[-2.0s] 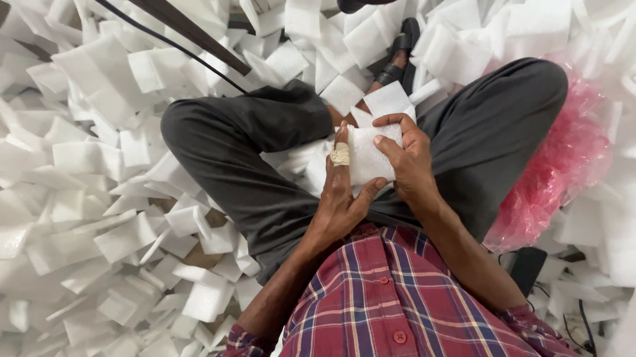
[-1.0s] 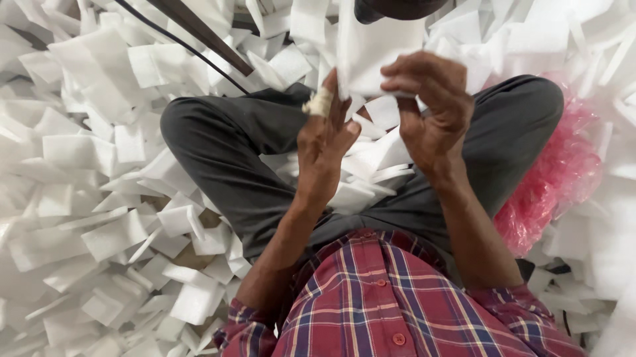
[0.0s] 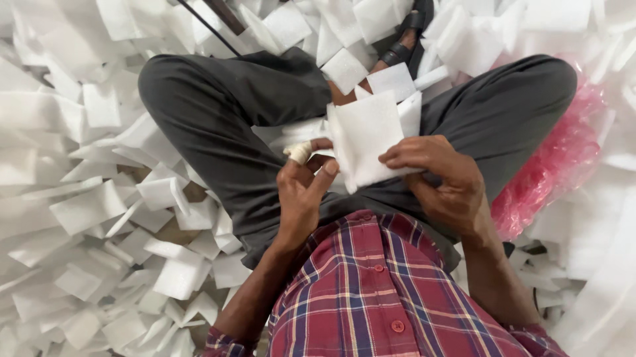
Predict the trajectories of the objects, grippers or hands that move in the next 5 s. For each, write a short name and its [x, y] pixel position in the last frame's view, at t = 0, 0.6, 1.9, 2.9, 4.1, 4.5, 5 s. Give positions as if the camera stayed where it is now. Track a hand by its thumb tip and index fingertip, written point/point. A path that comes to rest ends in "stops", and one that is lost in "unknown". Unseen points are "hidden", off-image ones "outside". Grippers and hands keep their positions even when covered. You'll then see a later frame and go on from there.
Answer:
white foam corner piece: [366, 139] [389, 166] [384, 107] hidden hidden hidden hidden
left hand: [338, 164]/[335, 146] [362, 149]/[358, 128] [343, 87]/[351, 73] [322, 128]/[328, 130] [324, 134]/[309, 120] [346, 182]/[336, 145] [336, 145]/[331, 128]
right hand: [403, 172]/[393, 167] [409, 137]/[422, 101] [399, 74]/[400, 50] [490, 49]/[475, 5] [439, 219]/[446, 160] [465, 119]/[488, 58] [443, 80]/[455, 56]

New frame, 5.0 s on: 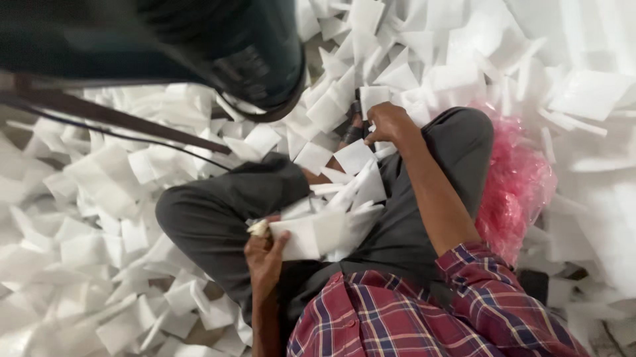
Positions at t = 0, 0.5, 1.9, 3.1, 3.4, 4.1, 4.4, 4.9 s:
white folded foam piece: [296, 239] [297, 221] [259, 208] [292, 224] [304, 211] [275, 110] [301, 162] [313, 193]
white square foam piece: [375, 100] [377, 132] [279, 195] [343, 223] [351, 207] [326, 123] [335, 170] [342, 196]
left hand: [289, 234]/[281, 221] [283, 226]/[276, 206] [236, 230]/[259, 204] [309, 235]/[292, 196] [307, 225]/[302, 182] [258, 131]/[275, 98] [296, 178]/[300, 148] [323, 225]/[315, 185]
right hand: [369, 141]/[371, 120] [374, 125]/[378, 114] [305, 223]/[299, 216] [346, 227]/[358, 198] [353, 201]/[363, 176] [328, 118]/[341, 83] [335, 166]/[340, 145] [343, 191]/[342, 176]

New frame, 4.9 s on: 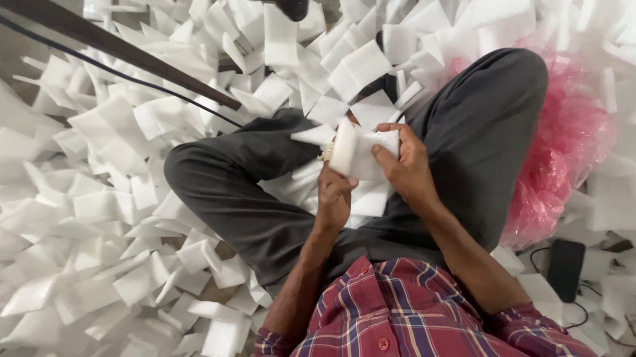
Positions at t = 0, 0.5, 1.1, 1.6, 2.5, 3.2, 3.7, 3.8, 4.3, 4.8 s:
white folded foam piece: [344, 149] [334, 134] hidden hidden hidden hidden hidden hidden hidden hidden
white square foam piece: [376, 154] [368, 146] [368, 146] [380, 143] [385, 16] [385, 119] [400, 106] [440, 85] [452, 80] [438, 92]
left hand: [352, 183]/[347, 140] [342, 167]/[340, 139] [341, 162]/[338, 145] [336, 164]/[329, 146] [337, 111]/[316, 82] [360, 140]/[350, 121] [367, 126]/[360, 104] [364, 123]/[355, 101] [347, 122]/[346, 122] [326, 128]/[333, 122]
right hand: [377, 148]/[378, 132] [376, 131]/[373, 119] [375, 143]/[373, 116] [385, 137]/[389, 118] [398, 10]/outside [390, 112]/[398, 93] [415, 98]/[421, 79] [449, 85]/[455, 68] [463, 82]/[480, 50] [447, 94]/[467, 56]

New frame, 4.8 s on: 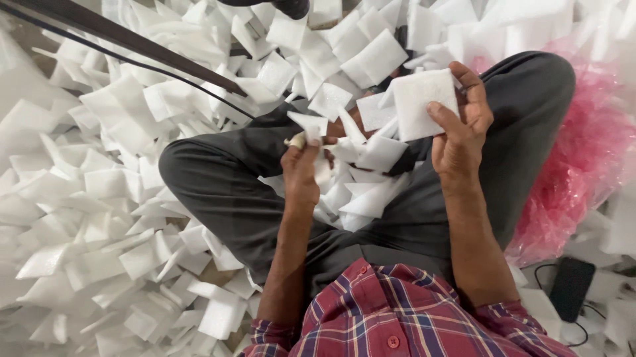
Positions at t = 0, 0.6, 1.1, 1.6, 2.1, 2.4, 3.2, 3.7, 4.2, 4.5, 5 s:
white square foam piece: [425, 104] [449, 101] [450, 101] [378, 152] [364, 180] [357, 188] [361, 192] [356, 192] [360, 163] [351, 107] [334, 57]
white triangular foam piece: [381, 153] [381, 158] [350, 143] [322, 180] [325, 176] [325, 202] [325, 194] [325, 190] [329, 171] [316, 117] hidden
left hand: [315, 140]/[322, 133] [378, 138]/[372, 121] [339, 143]/[338, 134] [305, 176]/[290, 160] [331, 198]/[310, 160] [338, 210]/[310, 164] [337, 213]/[308, 167] [330, 206]/[310, 167] [271, 192]/[304, 137] [241, 142]/[289, 79] [272, 86]/[279, 42]
right hand: [434, 107]/[455, 66] [464, 97]/[463, 61] [459, 100]/[469, 59] [380, 163]/[405, 123] [364, 184]/[377, 136] [359, 192]/[371, 142] [363, 196]/[380, 147] [356, 198]/[372, 148] [359, 166]/[375, 112] [348, 109]/[366, 48] [320, 59]/outside

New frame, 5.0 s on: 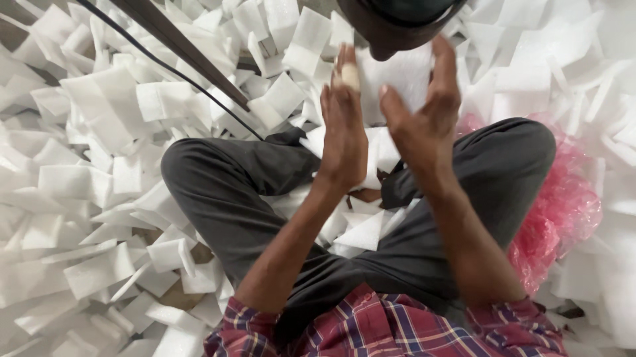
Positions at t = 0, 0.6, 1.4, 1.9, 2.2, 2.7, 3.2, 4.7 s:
white square foam piece: [397, 84] [383, 177] [383, 182] [383, 179] [388, 184] [385, 182] [391, 180] [388, 168]
white triangular foam piece: hidden hidden [349, 171] [348, 165] [355, 164] [356, 172] [363, 173] hidden
left hand: [339, 93]/[340, 56] [352, 192]/[347, 145] [301, 188]/[336, 141] [349, 179]/[346, 142] [357, 188]/[351, 146] [360, 190]/[352, 149] [361, 190]/[359, 154] [394, 193]/[363, 142]
right hand: [384, 82]/[419, 33] [377, 181]/[394, 141] [390, 196]/[411, 153] [384, 227]/[392, 196] [404, 193]/[422, 152] [399, 187]/[412, 149] [399, 168]/[400, 147] [390, 156]/[389, 142]

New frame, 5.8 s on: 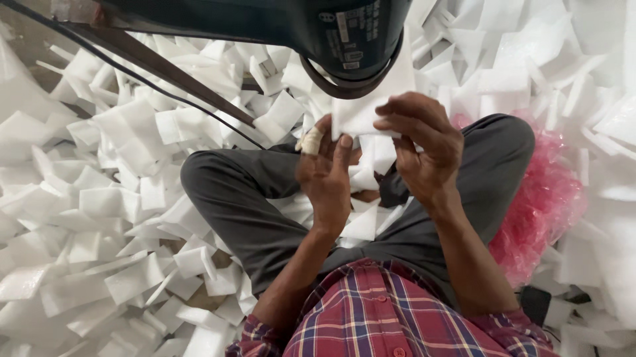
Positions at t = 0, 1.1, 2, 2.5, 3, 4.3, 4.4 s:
white square foam piece: [376, 101] [379, 192] hidden hidden hidden hidden hidden
white triangular foam piece: hidden [331, 196] [345, 175] [347, 164] [359, 158] [289, 143] [301, 146]
white square foam piece: hidden hidden hidden hidden hidden [388, 137] [366, 136]
left hand: [347, 139]/[333, 119] [331, 191]/[322, 189] [339, 165]/[339, 164] [344, 169]/[336, 164] [359, 169]/[346, 153] [293, 165]/[292, 164] [302, 164]/[309, 164]
right hand: [390, 125]/[379, 122] [394, 184]/[391, 166] [536, 37]/[565, 5] [546, 14]/[554, 3] unknown

